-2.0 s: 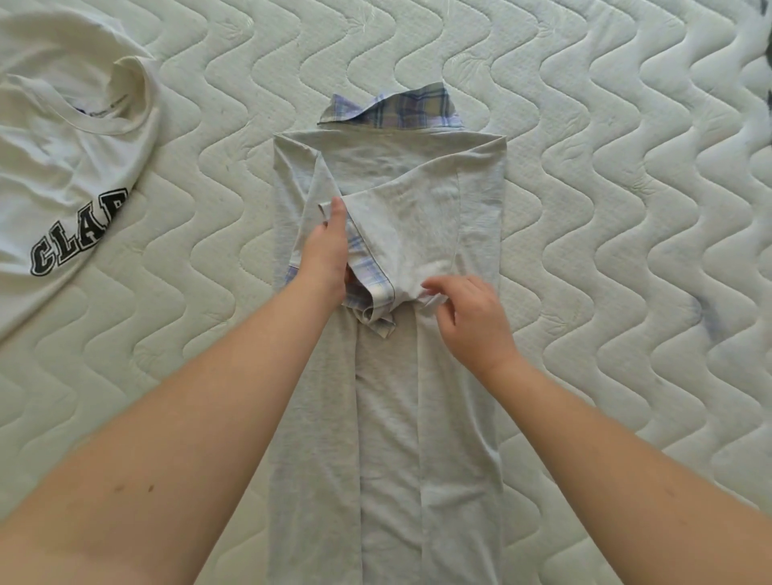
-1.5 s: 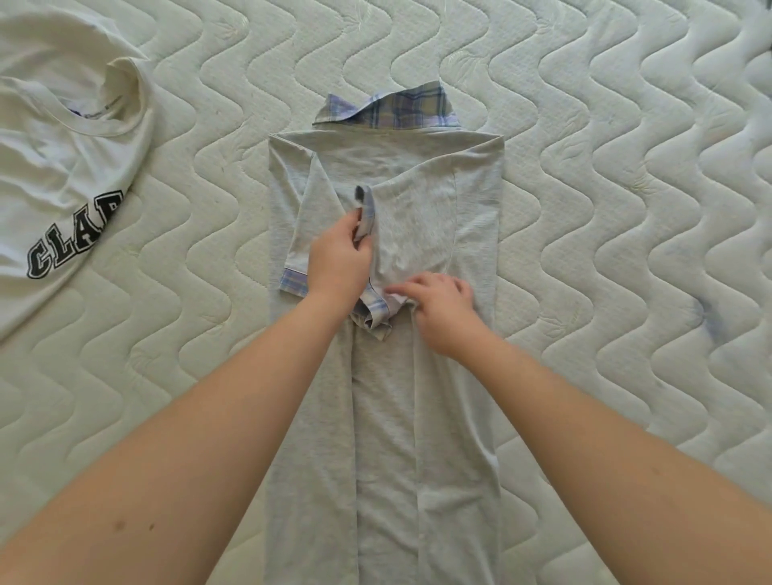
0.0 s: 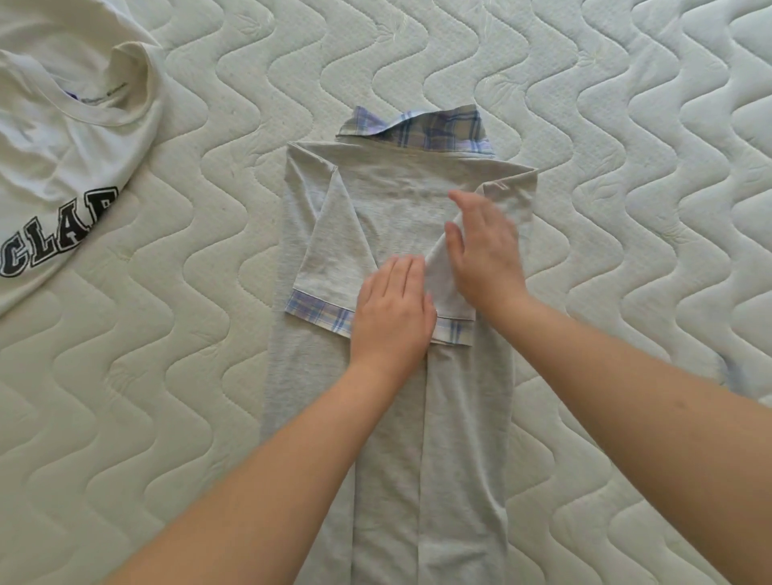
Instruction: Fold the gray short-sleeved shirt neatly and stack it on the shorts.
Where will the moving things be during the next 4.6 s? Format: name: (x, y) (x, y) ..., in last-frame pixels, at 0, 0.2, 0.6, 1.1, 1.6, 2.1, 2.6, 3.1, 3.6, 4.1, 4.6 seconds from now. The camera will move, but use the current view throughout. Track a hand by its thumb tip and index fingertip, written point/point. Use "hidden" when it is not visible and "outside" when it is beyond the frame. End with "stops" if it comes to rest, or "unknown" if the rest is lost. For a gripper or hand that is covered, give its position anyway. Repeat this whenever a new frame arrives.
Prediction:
gray short-sleeved shirt with plaid collar: (396, 350) (397, 351) (396, 342) (397, 352) (395, 375) (393, 395) (395, 399) (393, 435) (370, 504) outside hidden
left hand: (425, 294)/(417, 257) (425, 314)/(417, 269) (425, 323)/(427, 279) (432, 326)/(430, 279) (354, 438)/(339, 387) outside outside outside outside outside unknown
right hand: (452, 223)/(456, 192) (439, 247)/(457, 204) (446, 229)/(482, 188) (446, 229)/(480, 188) (434, 454)/(462, 402) (475, 569)/(512, 532) outside outside outside outside unknown

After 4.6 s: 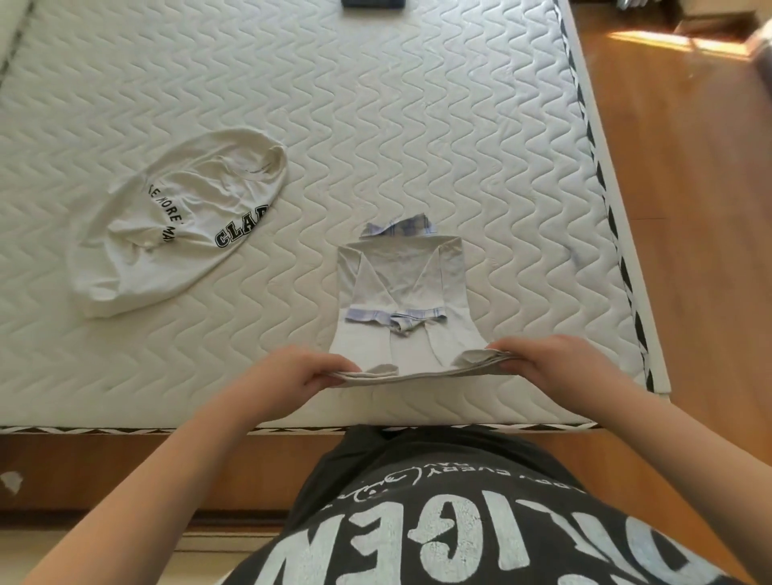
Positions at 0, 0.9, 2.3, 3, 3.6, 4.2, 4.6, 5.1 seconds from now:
gray short-sleeved shirt with plaid collar: (404, 314) (394, 275) (403, 291) (401, 258) (405, 210) (404, 256) stops
left hand: (336, 372)/(357, 367) (335, 274)/(363, 283) (371, 248)/(357, 241) (363, 231)/(359, 226) (353, 241)/(362, 236) (353, 299)/(350, 290) (356, 292)/(348, 292) (359, 293)/(361, 296)
right hand: (497, 359)/(485, 344) (449, 272)/(441, 270) (419, 235)/(428, 220) (438, 215)/(438, 213) (462, 230)/(449, 219) (460, 300)/(461, 285) (460, 281)/(470, 283) (464, 283)/(464, 286)

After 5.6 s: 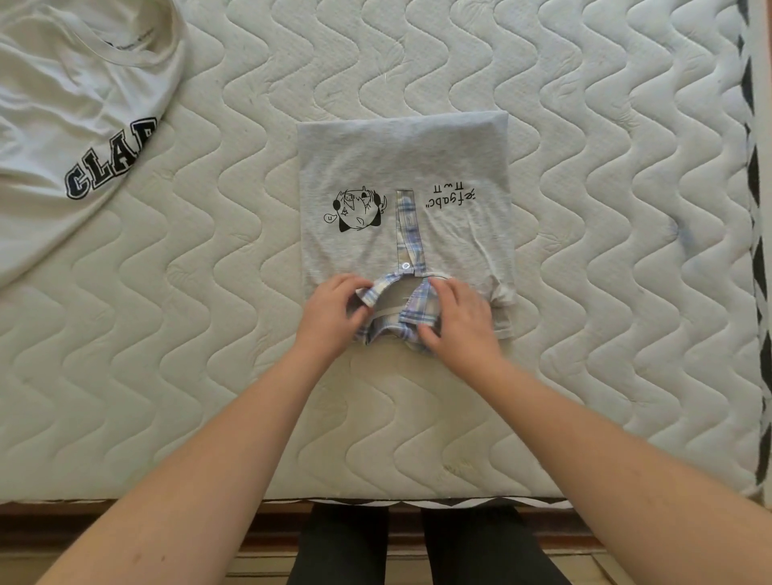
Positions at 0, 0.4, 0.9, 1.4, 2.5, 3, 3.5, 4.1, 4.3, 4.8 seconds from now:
left hand: (365, 306)/(368, 284) (376, 249)/(377, 267) (390, 253)/(373, 232) (396, 335)/(394, 330) (425, 344)/(439, 319) (453, 273)/(436, 277) (396, 263)/(387, 263) (386, 295)/(383, 283) (387, 307)/(388, 276) (327, 290)/(322, 291)
right hand: (421, 323)/(432, 281) (442, 293)/(434, 293) (454, 256)/(472, 242) (467, 326)/(474, 337) (489, 293)/(492, 294) (463, 320)/(451, 291) (446, 309)/(438, 278) (428, 291)/(426, 283) (439, 305)/(432, 287) (485, 280)/(490, 289)

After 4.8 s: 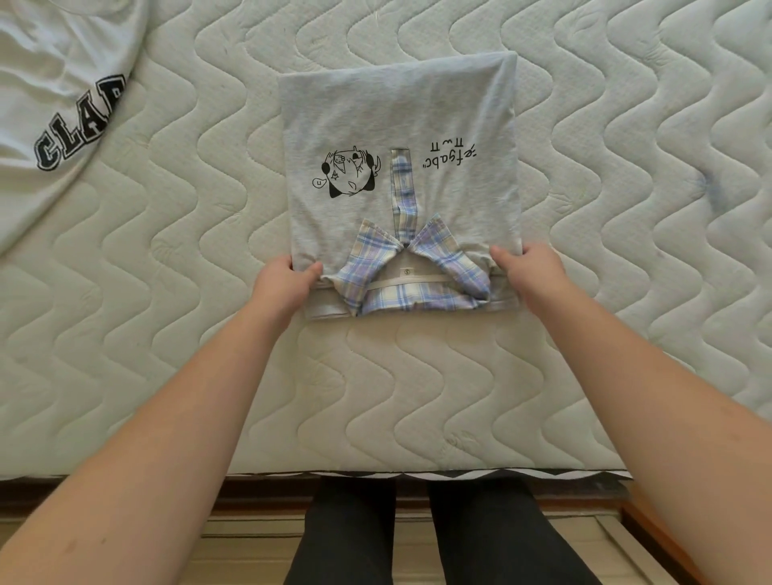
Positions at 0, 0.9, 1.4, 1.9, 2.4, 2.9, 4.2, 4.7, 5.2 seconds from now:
left hand: (319, 262)/(315, 264) (307, 267)/(312, 284) (380, 323)/(306, 296) (352, 313)/(328, 298) (333, 317)/(344, 294) (358, 304)/(340, 297) (398, 306)/(392, 314) (392, 306)/(393, 316) (384, 278)/(375, 260)
right hand: (489, 247)/(495, 257) (493, 266)/(500, 278) (460, 306)/(501, 283) (478, 309)/(517, 302) (486, 311)/(473, 282) (462, 311)/(466, 291) (476, 295)/(484, 300) (482, 298)/(497, 286) (459, 279)/(452, 237)

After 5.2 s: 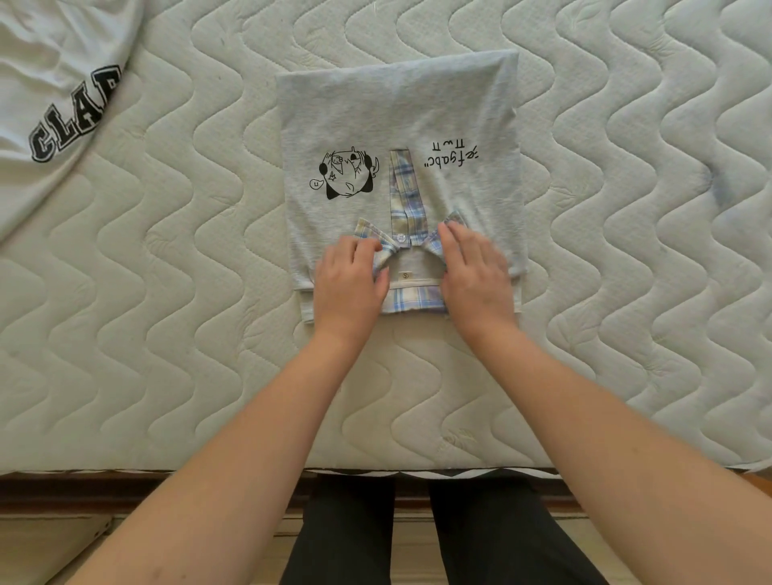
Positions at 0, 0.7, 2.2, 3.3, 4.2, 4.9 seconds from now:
gray short-sleeved shirt with plaid collar: (403, 188) (402, 188) (482, 228) (500, 224) (599, 329) hidden
left hand: (381, 272)/(372, 253) (389, 275)/(378, 270) (565, 234)/(575, 220) (583, 204)/(569, 192) (541, 236)/(513, 248) unknown
right hand: (457, 273)/(450, 230) (418, 292)/(420, 256) (583, 280)/(590, 288) (477, 333)/(465, 347) (689, 379)/(648, 356) unknown

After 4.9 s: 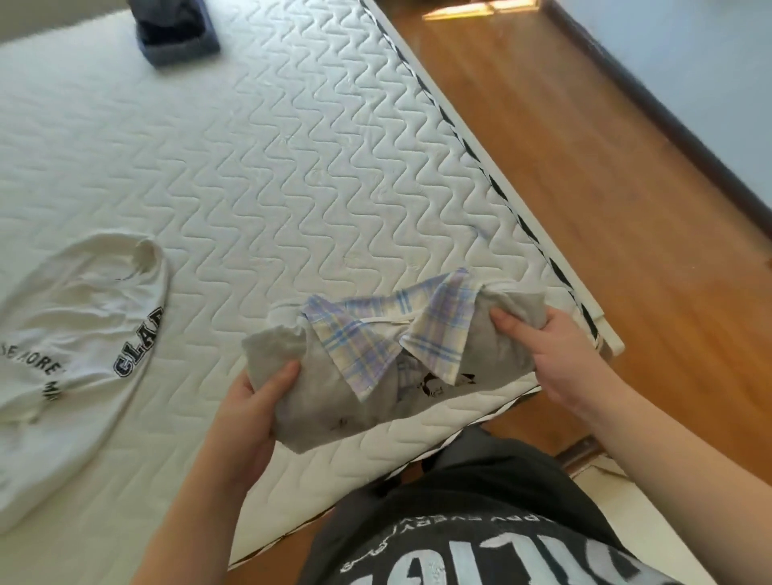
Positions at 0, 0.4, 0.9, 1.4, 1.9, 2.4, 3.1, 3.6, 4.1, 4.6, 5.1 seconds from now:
gray short-sleeved shirt with plaid collar: (396, 368) (427, 389) (560, 370) (681, 281) (736, 241) outside outside outside outside outside outside
left hand: (292, 364)/(302, 345) (306, 350)/(329, 342) (452, 331)/(464, 317) (586, 274)/(588, 267) (668, 228)/(654, 231) outside outside outside outside outside outside
right hand: (494, 310)/(483, 308) (557, 359)/(546, 339) (716, 347)/(720, 330) outside outside outside outside outside outside outside outside

